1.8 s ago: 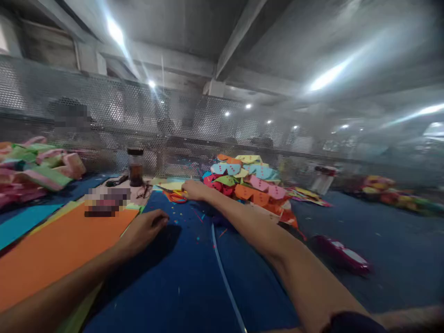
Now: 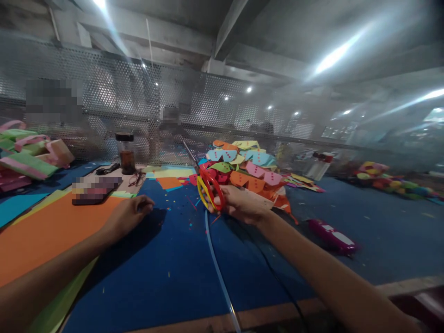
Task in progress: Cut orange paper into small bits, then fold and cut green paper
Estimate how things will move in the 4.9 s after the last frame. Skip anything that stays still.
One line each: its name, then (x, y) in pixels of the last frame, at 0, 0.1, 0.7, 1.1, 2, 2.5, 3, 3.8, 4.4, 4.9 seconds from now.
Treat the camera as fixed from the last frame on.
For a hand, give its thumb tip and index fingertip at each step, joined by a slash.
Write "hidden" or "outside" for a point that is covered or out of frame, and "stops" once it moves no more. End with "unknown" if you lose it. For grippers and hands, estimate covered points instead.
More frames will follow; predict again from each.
red and yellow scissors: (205, 183) (213, 191) (218, 211) (220, 212) (216, 215) (216, 215) (217, 214) stops
small orange paper sheet: (169, 183) (169, 183) (169, 183) (169, 183) (169, 183) (173, 183) (168, 176) (167, 169) (168, 166) (163, 157)
left hand: (152, 205)/(153, 206) (152, 205)/(154, 206) (152, 207)/(153, 207) (163, 194)/(164, 188) (172, 189)/(171, 192) (170, 188)/(169, 182) (163, 176)/(161, 173) (157, 164)/(155, 163) (156, 160)/(154, 160) (154, 160)/(154, 159)
right hand: (211, 203)/(207, 200) (218, 209)/(214, 204) (209, 227)/(212, 224) (208, 227)/(212, 222) (206, 228)/(210, 224) (206, 226)/(209, 224) (206, 228)/(210, 223) (207, 222)/(212, 221) stops

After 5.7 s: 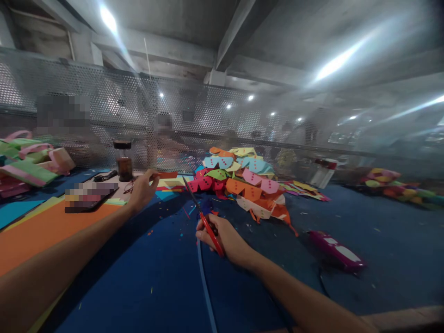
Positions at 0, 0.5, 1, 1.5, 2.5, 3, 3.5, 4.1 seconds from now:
red and yellow scissors: (206, 224) (211, 215) (212, 203) (210, 211) (195, 223) (212, 211) (210, 213) (202, 224)
small orange paper sheet: (166, 175) (167, 168) (178, 195) (177, 211) (165, 231) (165, 245) (157, 255) (144, 250)
left hand: (159, 178)/(160, 177) (158, 171)/(158, 170) (160, 217)/(168, 216) (155, 209)/(164, 213) (162, 212)/(163, 205) (168, 221)/(169, 204) (169, 222)/(166, 218) (163, 218)/(155, 220)
right hand: (195, 236)/(200, 232) (198, 225)/(204, 224) (200, 202)/(201, 213) (191, 217)/(198, 213) (178, 235)/(188, 230) (193, 216)/(199, 215) (191, 217)/(199, 217) (187, 230)/(191, 226)

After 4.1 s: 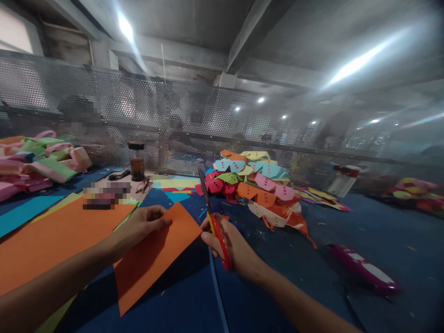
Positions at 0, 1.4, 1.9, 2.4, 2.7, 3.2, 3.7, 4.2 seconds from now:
red and yellow scissors: (215, 229) (210, 244) stops
small orange paper sheet: (157, 253) (145, 236) stops
left hand: (175, 221)/(167, 222) (158, 204)/(151, 211) stops
right hand: (200, 235)/(203, 231) (206, 249)/(213, 250) (206, 249)/(213, 251) (206, 249)/(212, 250) (206, 250)/(213, 251) stops

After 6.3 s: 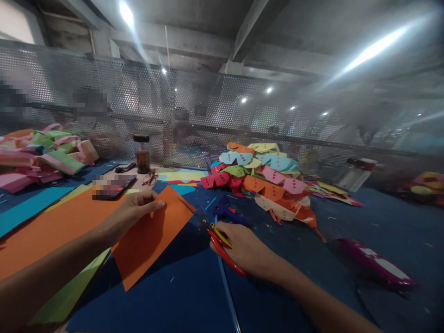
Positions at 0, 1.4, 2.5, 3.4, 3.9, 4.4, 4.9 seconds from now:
small orange paper sheet: (153, 235) (148, 248) (148, 249) (148, 249) (149, 249) (149, 251) (149, 255)
left hand: (166, 202)/(157, 209) (171, 210)/(167, 213) (169, 212)/(159, 218) (170, 212)/(160, 218) (171, 212)/(162, 217) (169, 208)/(155, 218) (170, 210)/(155, 221)

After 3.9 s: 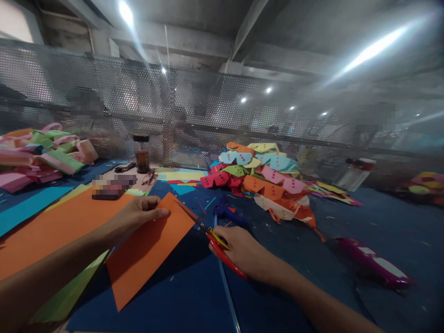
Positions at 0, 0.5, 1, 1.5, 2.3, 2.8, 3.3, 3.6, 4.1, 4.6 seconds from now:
small orange paper sheet: (148, 248) (149, 250) (148, 254) (150, 260) (150, 262) (149, 262) (149, 263) (149, 263) (148, 267) (148, 267)
left hand: (171, 211)/(161, 217) (169, 207)/(155, 217) (170, 210)/(155, 220) (173, 213)/(159, 223) (172, 213)/(160, 224) (173, 214)/(160, 224) (174, 214)/(160, 225) (173, 215)/(160, 225) (175, 216)/(161, 228) (175, 216)/(162, 228)

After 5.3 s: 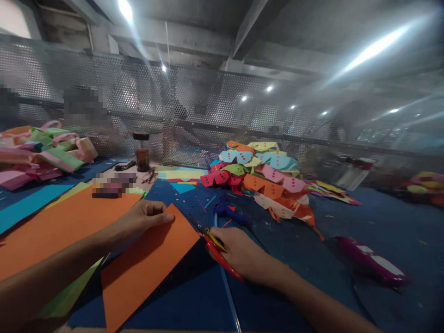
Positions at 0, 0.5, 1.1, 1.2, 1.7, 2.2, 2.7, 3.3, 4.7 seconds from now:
red and yellow scissors: (212, 241) (218, 234) (219, 232) (218, 231) (218, 227) (216, 229) (215, 232) stops
small orange paper sheet: (148, 265) (149, 247) (150, 234) (149, 233) (149, 227) (148, 228) (150, 229) stops
left hand: (175, 215)/(163, 226) (168, 201)/(155, 213) (163, 193)/(155, 202) (163, 192)/(158, 200) (159, 189)/(154, 198) (160, 189)/(156, 198) (163, 193)/(158, 200) (162, 193)/(160, 199) (161, 193)/(157, 201)
right hand: (211, 247)/(218, 250) (211, 238)/(219, 240) (216, 236)/(222, 238) (217, 236)/(222, 237) (219, 232)/(221, 231) (216, 235)/(223, 235) (214, 238)/(221, 240) stops

